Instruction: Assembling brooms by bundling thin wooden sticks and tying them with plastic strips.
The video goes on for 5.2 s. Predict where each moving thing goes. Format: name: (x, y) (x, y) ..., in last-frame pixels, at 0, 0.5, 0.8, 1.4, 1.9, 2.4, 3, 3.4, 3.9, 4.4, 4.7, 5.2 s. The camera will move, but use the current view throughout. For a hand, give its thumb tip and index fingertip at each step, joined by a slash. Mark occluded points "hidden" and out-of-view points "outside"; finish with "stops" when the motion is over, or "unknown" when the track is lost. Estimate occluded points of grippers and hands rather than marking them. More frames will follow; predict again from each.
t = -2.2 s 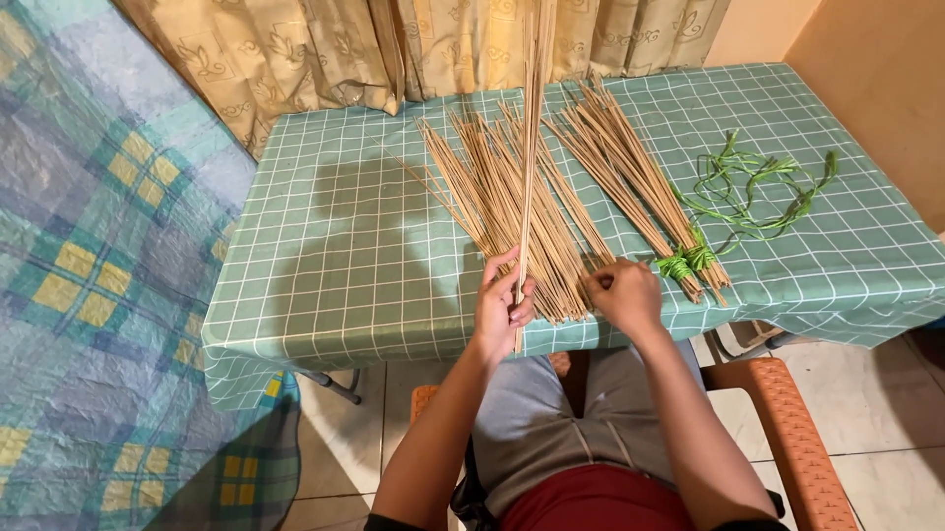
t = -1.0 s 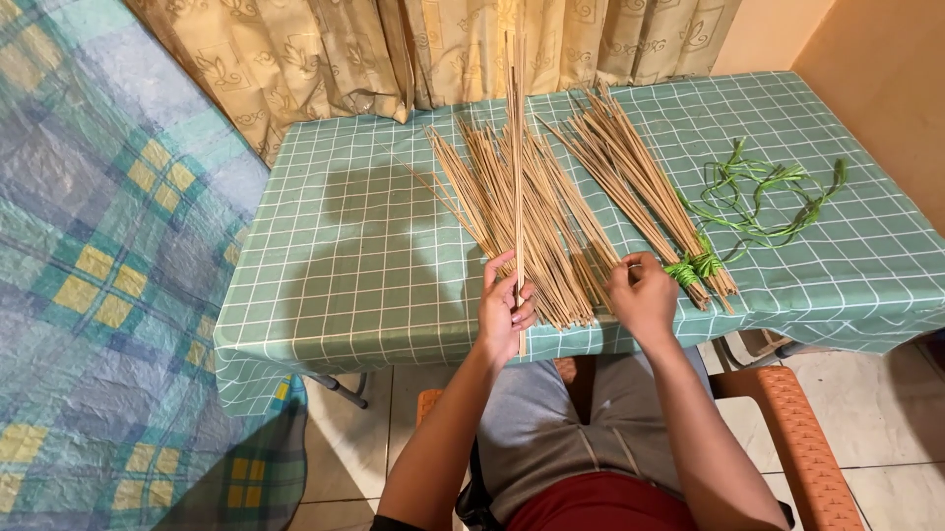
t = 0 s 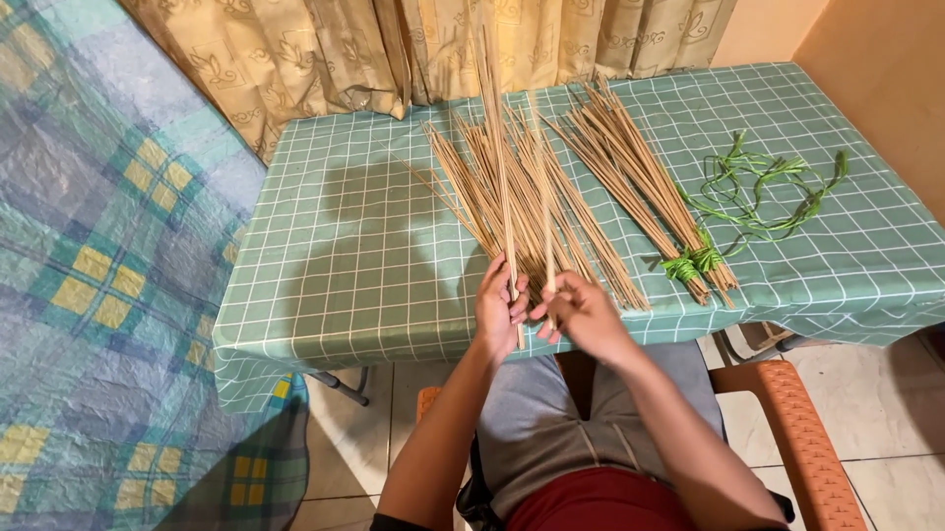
untied bunch of thin wooden sticks: (502, 183) (498, 181) (487, 181) (488, 177) (479, 184) (497, 179) stops
a few thin wooden sticks: hidden hidden hidden hidden hidden hidden hidden (586, 220) (600, 176) (504, 197) hidden hidden
right hand: (550, 295)/(540, 294) (526, 332)/(522, 334) (528, 334)/(524, 334) (528, 331)/(530, 339) (536, 364)/(540, 347) (526, 361)/(537, 344) (577, 299)/(584, 299) (602, 279)/(603, 283) (620, 260)/(616, 258) (533, 334)/(531, 329) (525, 346)/(530, 344) (527, 344)/(533, 343)

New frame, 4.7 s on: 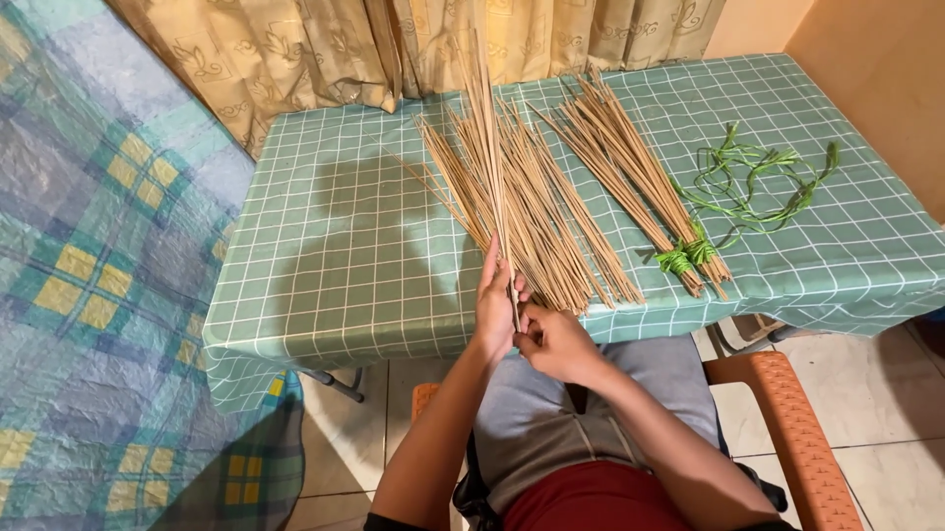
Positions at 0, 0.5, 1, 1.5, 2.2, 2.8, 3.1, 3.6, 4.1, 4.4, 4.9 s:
thin wooden stick: hidden hidden hidden hidden hidden hidden hidden (555, 225) (606, 219) (575, 218) hidden
right hand: (520, 340)/(526, 338) (522, 338)/(528, 337) (525, 351)/(540, 333) (555, 299)/(565, 291) (604, 265)/(595, 251) (615, 259)/(620, 255) (592, 279)/(587, 270) (605, 281)/(599, 274) (669, 271)/(662, 265) (631, 270)/(624, 260) (525, 339)/(525, 328)

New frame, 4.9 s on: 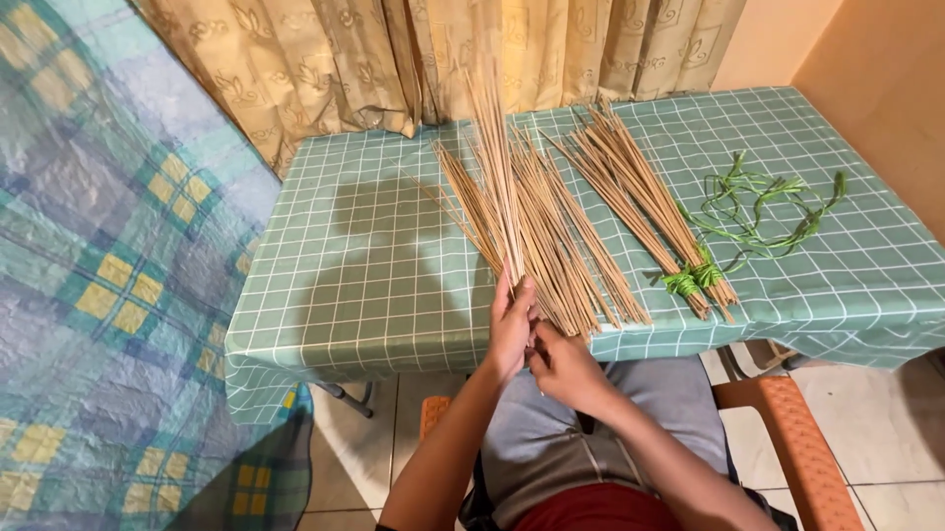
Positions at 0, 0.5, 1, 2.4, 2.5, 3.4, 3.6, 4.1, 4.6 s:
left hand: (528, 281)/(507, 259) (502, 275)/(504, 255) (511, 278)/(507, 254) (507, 280)/(504, 259) stops
right hand: (532, 357)/(532, 346) (592, 311)/(595, 302) (610, 295)/(609, 298) (603, 288)/(607, 289) (600, 289)/(605, 289) (598, 289)/(597, 282) (602, 285)/(604, 279) (608, 281)/(608, 274) (613, 283)/(604, 273)

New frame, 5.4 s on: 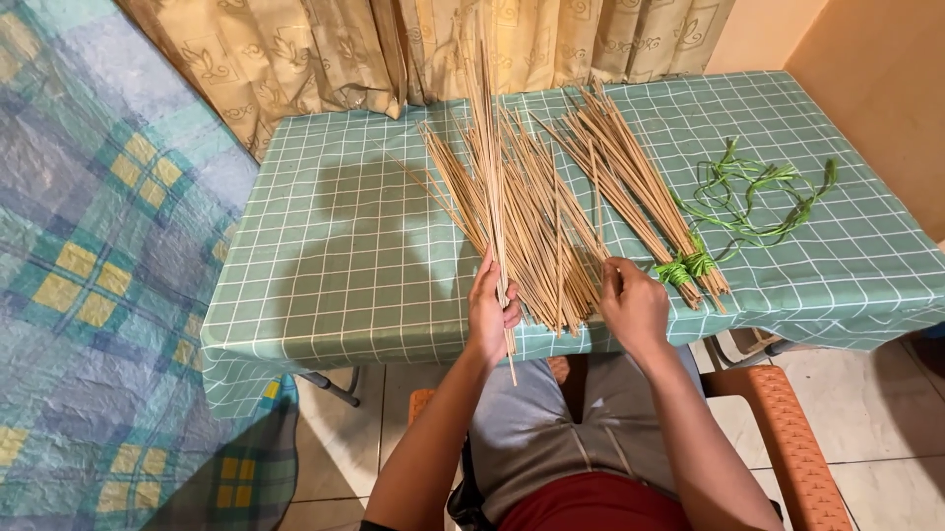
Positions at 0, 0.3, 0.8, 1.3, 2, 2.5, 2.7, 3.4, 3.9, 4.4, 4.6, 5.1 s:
untied bunch of thin wooden sticks: (492, 187) (494, 188) (495, 193) (486, 198) (487, 192) (470, 198) (472, 194) (476, 185) (419, 179) (460, 177) (468, 179) (485, 193)
thin wooden stick: hidden (562, 215) (497, 223) (445, 168) hidden hidden hidden hidden hidden hidden hidden hidden
long thin wooden stick: hidden hidden hidden (547, 304) (559, 297) (560, 229) (561, 229) (602, 275) stops
thin wooden stick: hidden hidden hidden hidden (494, 257) (494, 257) (494, 257) (494, 257) (494, 257) (494, 257) (493, 259) (493, 226)
left hand: (494, 268)/(489, 246) (495, 270)/(490, 248) (506, 258)/(493, 240) (511, 257)/(487, 240) (509, 258)/(485, 235) (504, 269)/(474, 240) (499, 265)/(475, 237) (506, 272)/(479, 237) (442, 248)/(445, 226) (458, 252)/(491, 294) (465, 254)/(496, 299) (501, 248)/(516, 270)
right hand: (609, 273)/(603, 266) (609, 282)/(604, 260) (537, 316)/(536, 284) (525, 330)/(525, 299) (544, 316)/(559, 285) (579, 259)/(579, 259) (583, 252)/(586, 253) (536, 280)/(526, 246) (549, 267)/(556, 247) (519, 333)/(545, 342) (525, 343)/(540, 346) (545, 294)/(530, 310)

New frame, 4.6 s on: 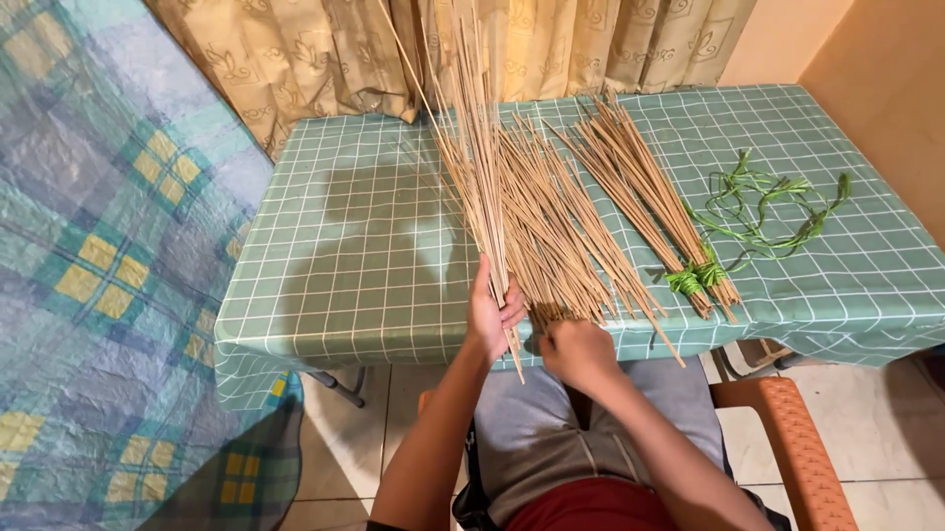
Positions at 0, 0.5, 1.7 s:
untied bunch of thin wooden sticks: (484, 183) (502, 197) (477, 202)
thin wooden stick: (506, 263) (509, 229) hidden
left hand: (480, 256)/(509, 302) (516, 251)/(529, 273) (477, 256)/(529, 269)
right hand: (535, 347)/(550, 351) (557, 299)/(542, 314) (539, 385)/(557, 364)

